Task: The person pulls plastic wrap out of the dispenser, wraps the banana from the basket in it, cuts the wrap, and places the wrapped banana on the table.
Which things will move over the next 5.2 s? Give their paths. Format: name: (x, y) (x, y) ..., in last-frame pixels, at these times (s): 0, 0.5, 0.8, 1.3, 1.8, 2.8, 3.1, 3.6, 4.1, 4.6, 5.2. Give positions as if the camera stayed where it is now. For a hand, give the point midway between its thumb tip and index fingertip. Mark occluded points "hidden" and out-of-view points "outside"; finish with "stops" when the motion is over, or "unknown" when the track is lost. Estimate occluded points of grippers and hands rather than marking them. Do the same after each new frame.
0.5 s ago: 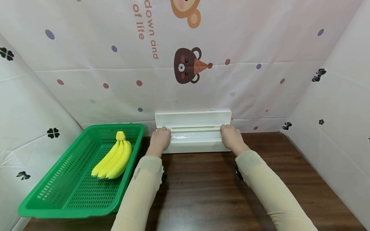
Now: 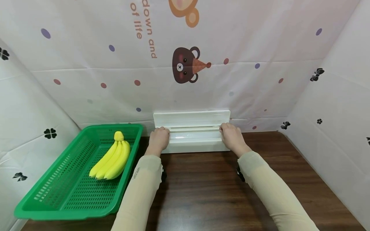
left hand: (169, 136) (167, 134) (167, 133) (166, 133) (165, 131) (164, 128) (164, 129) (165, 132) (164, 131) (161, 128) (160, 125)
right hand: (222, 132) (223, 131) (222, 131) (223, 129) (223, 127) (226, 124) (226, 124) (226, 122) (226, 121) (227, 120) (228, 118)

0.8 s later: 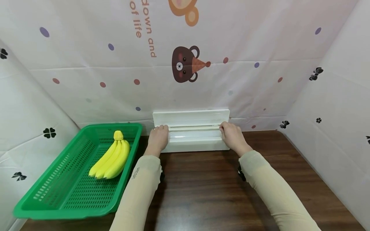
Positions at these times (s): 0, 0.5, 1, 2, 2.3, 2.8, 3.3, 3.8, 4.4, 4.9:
clear plastic wrap: (194, 133) (194, 132) (193, 131) (194, 129) (194, 129) (194, 129) (194, 128) (194, 128) (194, 127) (193, 124)
left hand: (166, 133) (166, 132) (165, 130) (164, 128) (163, 128) (164, 131) (163, 130) (161, 127) (160, 124) (160, 119)
right hand: (222, 130) (222, 128) (223, 126) (225, 123) (225, 123) (225, 121) (226, 120) (227, 119) (228, 117) (229, 114)

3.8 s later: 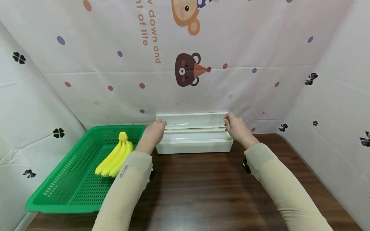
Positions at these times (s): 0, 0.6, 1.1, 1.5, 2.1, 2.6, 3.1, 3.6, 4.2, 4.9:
clear plastic wrap: (195, 129) (195, 128) (195, 126) (195, 125) (195, 124) (195, 123) (195, 122) (195, 120) stops
left hand: (164, 128) (163, 126) (163, 121) (163, 120) (162, 117) (161, 115) (161, 112) (159, 109) (158, 106) (158, 104)
right hand: (227, 121) (228, 119) (228, 116) (230, 115) (231, 113) (232, 111) (234, 108) (235, 105) (237, 102) (239, 98)

